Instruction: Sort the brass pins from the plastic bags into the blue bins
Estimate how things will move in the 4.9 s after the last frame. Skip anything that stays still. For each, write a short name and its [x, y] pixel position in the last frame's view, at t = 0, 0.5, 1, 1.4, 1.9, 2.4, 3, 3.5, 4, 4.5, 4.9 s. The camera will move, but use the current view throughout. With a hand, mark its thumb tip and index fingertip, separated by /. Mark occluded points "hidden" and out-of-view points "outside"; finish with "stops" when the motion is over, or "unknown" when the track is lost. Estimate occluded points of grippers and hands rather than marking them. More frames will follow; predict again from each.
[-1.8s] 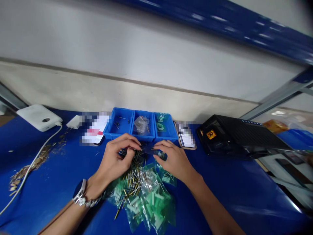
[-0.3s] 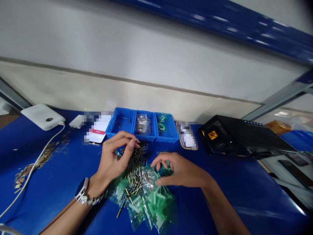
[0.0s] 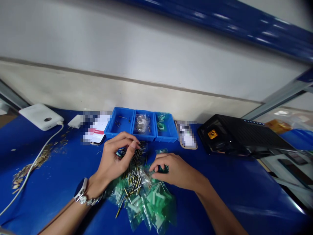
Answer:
clear bag of brass pins: [148, 176] [152, 157] [149, 154] [143, 124] [143, 124] [143, 124] [143, 124] hidden hidden hidden hidden
clear bag of brass pins: hidden hidden hidden [145, 176] [145, 177] [150, 154] [149, 149] [145, 122] [145, 122] [145, 122] hidden
left hand: [137, 143]/[140, 150] [148, 152]/[151, 149] [139, 146]/[147, 149] [129, 139]/[136, 144] [135, 143]/[142, 149] [140, 148]/[146, 148] [145, 150]/[148, 151] [127, 138]/[133, 141] [131, 140]/[137, 145] [137, 145]/[143, 150] [137, 146]/[144, 151]
right hand: [154, 175]/[151, 174] [157, 154]/[158, 161] [156, 157]/[156, 160] [161, 147]/[155, 147] [150, 179]/[145, 172] [152, 160]/[150, 163] [153, 153]/[151, 147] [159, 146]/[153, 148] [147, 187]/[147, 172] [152, 167]/[155, 171] [149, 166]/[150, 168]

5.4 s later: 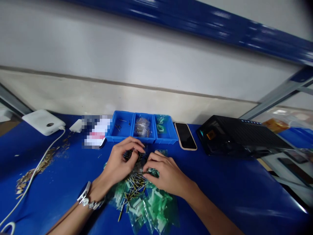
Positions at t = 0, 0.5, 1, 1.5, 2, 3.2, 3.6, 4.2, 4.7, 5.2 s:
brass pin: hidden [148, 156] [146, 147] hidden hidden hidden hidden hidden hidden hidden
brass pin: hidden hidden hidden hidden [146, 159] [148, 154] [126, 129] hidden hidden hidden
left hand: [138, 149]/[145, 153] [144, 157]/[151, 154] [147, 152]/[150, 138] [134, 139]/[129, 117] [133, 157]/[139, 155] [143, 158]/[150, 152] [131, 137]/[129, 144] [140, 154]/[141, 151] [144, 146]/[142, 150] [145, 157]/[151, 151]
right hand: [146, 175]/[145, 174] [150, 158]/[149, 156] [154, 161]/[150, 157] [153, 161]/[152, 165] [149, 162]/[145, 159] [150, 163]/[144, 176] [147, 166]/[146, 181] [145, 166]/[151, 180] [149, 157]/[150, 164] [150, 157]/[152, 168]

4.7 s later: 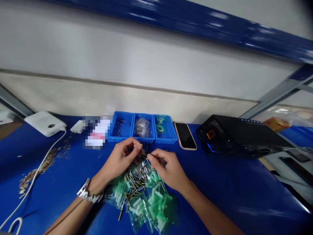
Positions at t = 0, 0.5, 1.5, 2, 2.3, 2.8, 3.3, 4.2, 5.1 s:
brass pin: hidden hidden hidden [144, 156] [148, 152] [150, 152] [132, 133] hidden hidden
left hand: [143, 146]/[142, 150] [145, 157]/[151, 150] [138, 155]/[143, 150] [142, 161]/[147, 151] [143, 154]/[148, 147] [144, 154]/[148, 150] [133, 140]/[124, 123] [142, 157]/[143, 158] [147, 159]/[149, 156]
right hand: [148, 157]/[149, 164] [150, 157]/[152, 168] [148, 162]/[146, 157] [147, 156]/[147, 160] [150, 150]/[151, 156] [150, 159]/[148, 170] [147, 163]/[149, 174] [150, 159]/[145, 152] [149, 157]/[149, 160]

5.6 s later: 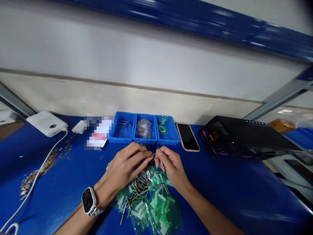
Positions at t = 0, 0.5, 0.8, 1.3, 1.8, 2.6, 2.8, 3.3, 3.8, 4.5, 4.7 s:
clear bag of brass pins: hidden [147, 171] [147, 171] [148, 155] [150, 154] [144, 127] [144, 127] [144, 127] [144, 127] hidden hidden
clear bag of brass pins: hidden hidden hidden hidden hidden [153, 184] [153, 184] [156, 185] [155, 142] [147, 129] [147, 129]
clear bag of brass pins: hidden hidden hidden hidden hidden hidden hidden [140, 175] [141, 171] [147, 156] [147, 155]
left hand: [148, 159]/[154, 154] [140, 150]/[141, 149] [146, 163]/[148, 162] [147, 157]/[151, 151] [142, 159]/[152, 143] [142, 157]/[140, 167] [143, 158]/[138, 168] [143, 158]/[138, 167] [137, 174]/[135, 169] [143, 154]/[144, 156] [143, 155]/[146, 158]
right hand: [157, 150]/[157, 161] [161, 159]/[158, 157] [153, 176]/[156, 168] [153, 156]/[156, 157] [156, 156]/[155, 161] [155, 165]/[159, 173] [151, 187]/[154, 176] [157, 194]/[157, 182] [157, 151]/[155, 150] [151, 158]/[149, 154] [152, 159]/[149, 156]

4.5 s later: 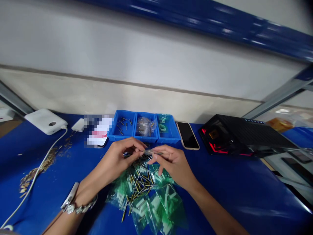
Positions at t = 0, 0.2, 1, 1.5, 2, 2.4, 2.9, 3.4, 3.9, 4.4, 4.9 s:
clear bag of brass pins: [148, 153] [148, 153] [144, 126] [144, 126] [144, 126] hidden hidden hidden hidden hidden hidden
green bag of white sleeves: hidden hidden hidden hidden [144, 156] [154, 150] [158, 177] [164, 124] [164, 124] [164, 124] hidden
small green bag of white sleeves: [162, 153] [162, 153] [162, 153] [162, 153] [162, 153] [162, 153] [162, 153] [162, 153] [161, 153] [153, 148] [172, 133]
left hand: [144, 152]/[145, 153] [145, 153]/[147, 155] [126, 142]/[135, 143] [130, 147]/[140, 149] [135, 148]/[142, 149] [145, 150]/[147, 149] [141, 152]/[148, 152] [139, 151]/[146, 152] [142, 154]/[149, 154] [149, 150]/[150, 149] [139, 152]/[148, 151]
right hand: [152, 156]/[149, 152] [153, 157]/[150, 154] [147, 163]/[144, 157] [147, 173]/[145, 160] [148, 160]/[151, 160] [158, 154]/[156, 149] [161, 167]/[162, 168] [173, 141]/[173, 144] [164, 155]/[160, 152] [158, 150]/[154, 141] [175, 137]/[170, 145]

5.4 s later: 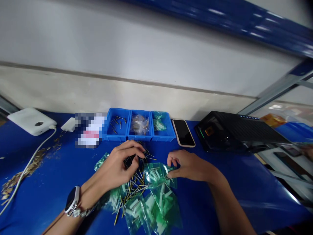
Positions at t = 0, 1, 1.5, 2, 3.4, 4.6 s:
green bag of white sleeves: [168, 174] [164, 151] [160, 123] [160, 123] hidden hidden
green bag of white sleeves: [153, 174] [153, 174] [149, 172] [147, 150] [161, 123] hidden
green bag of white sleeves: [164, 196] [164, 196] [164, 196] [164, 196] [146, 151] [161, 124]
green bag of white sleeves: [166, 213] [166, 213] [166, 213] [166, 213] [166, 213] [156, 186]
left hand: [138, 158]/[146, 159] [135, 157]/[146, 149] [135, 157]/[143, 154] [139, 153]/[146, 155] [136, 149]/[146, 150] [134, 153]/[141, 152]
right hand: [172, 175]/[172, 168] [169, 147]/[174, 158] [151, 175]/[156, 169] [156, 154]/[152, 144] [155, 155]/[150, 144] [157, 180]/[162, 177]

